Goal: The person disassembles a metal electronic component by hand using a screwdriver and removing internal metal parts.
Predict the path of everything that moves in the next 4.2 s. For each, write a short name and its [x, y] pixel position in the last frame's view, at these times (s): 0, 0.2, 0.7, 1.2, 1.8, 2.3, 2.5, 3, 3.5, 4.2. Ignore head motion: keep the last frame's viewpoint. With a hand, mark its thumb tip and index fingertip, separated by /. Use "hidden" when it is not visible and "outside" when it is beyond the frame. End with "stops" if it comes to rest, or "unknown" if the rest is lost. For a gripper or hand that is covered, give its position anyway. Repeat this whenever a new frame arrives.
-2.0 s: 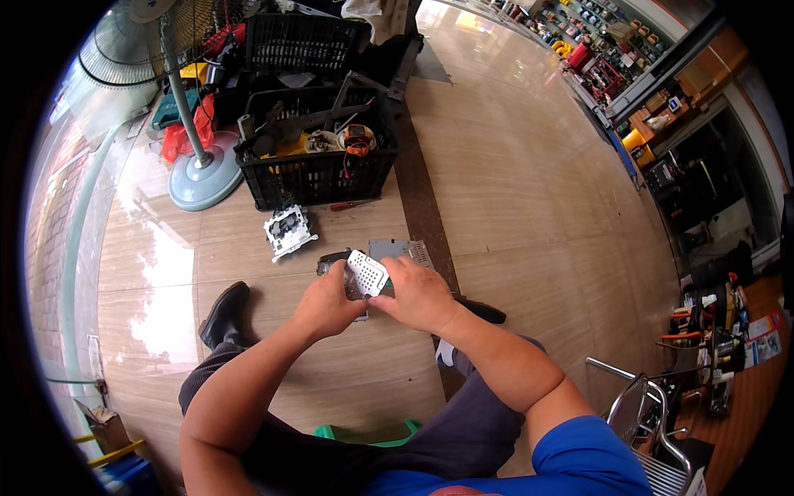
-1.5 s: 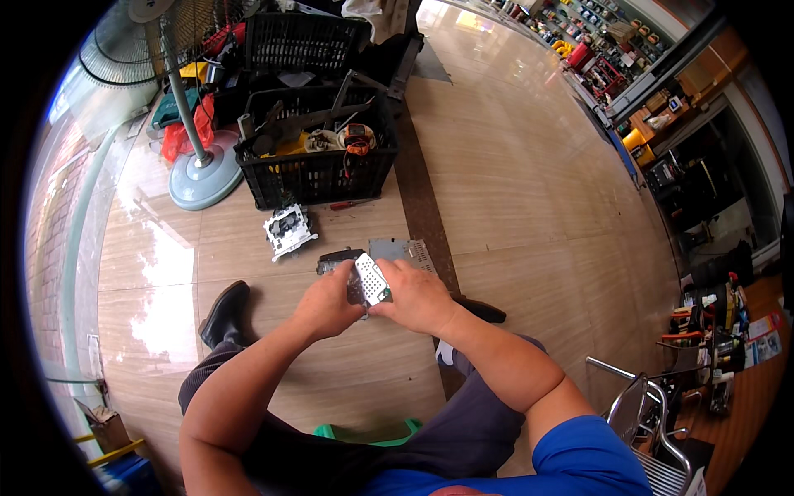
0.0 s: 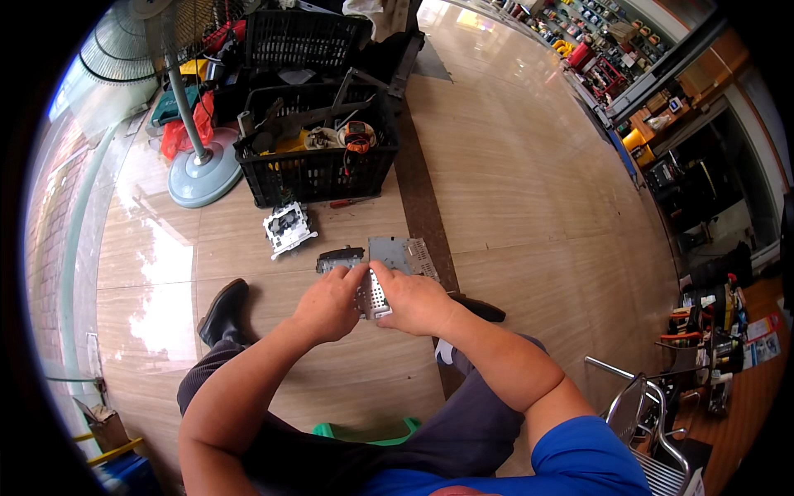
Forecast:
right hand: [383, 325]/[377, 264] [383, 322]/[378, 265] [383, 324]/[378, 263] [384, 324]/[380, 267] [387, 328]/[380, 277] stops

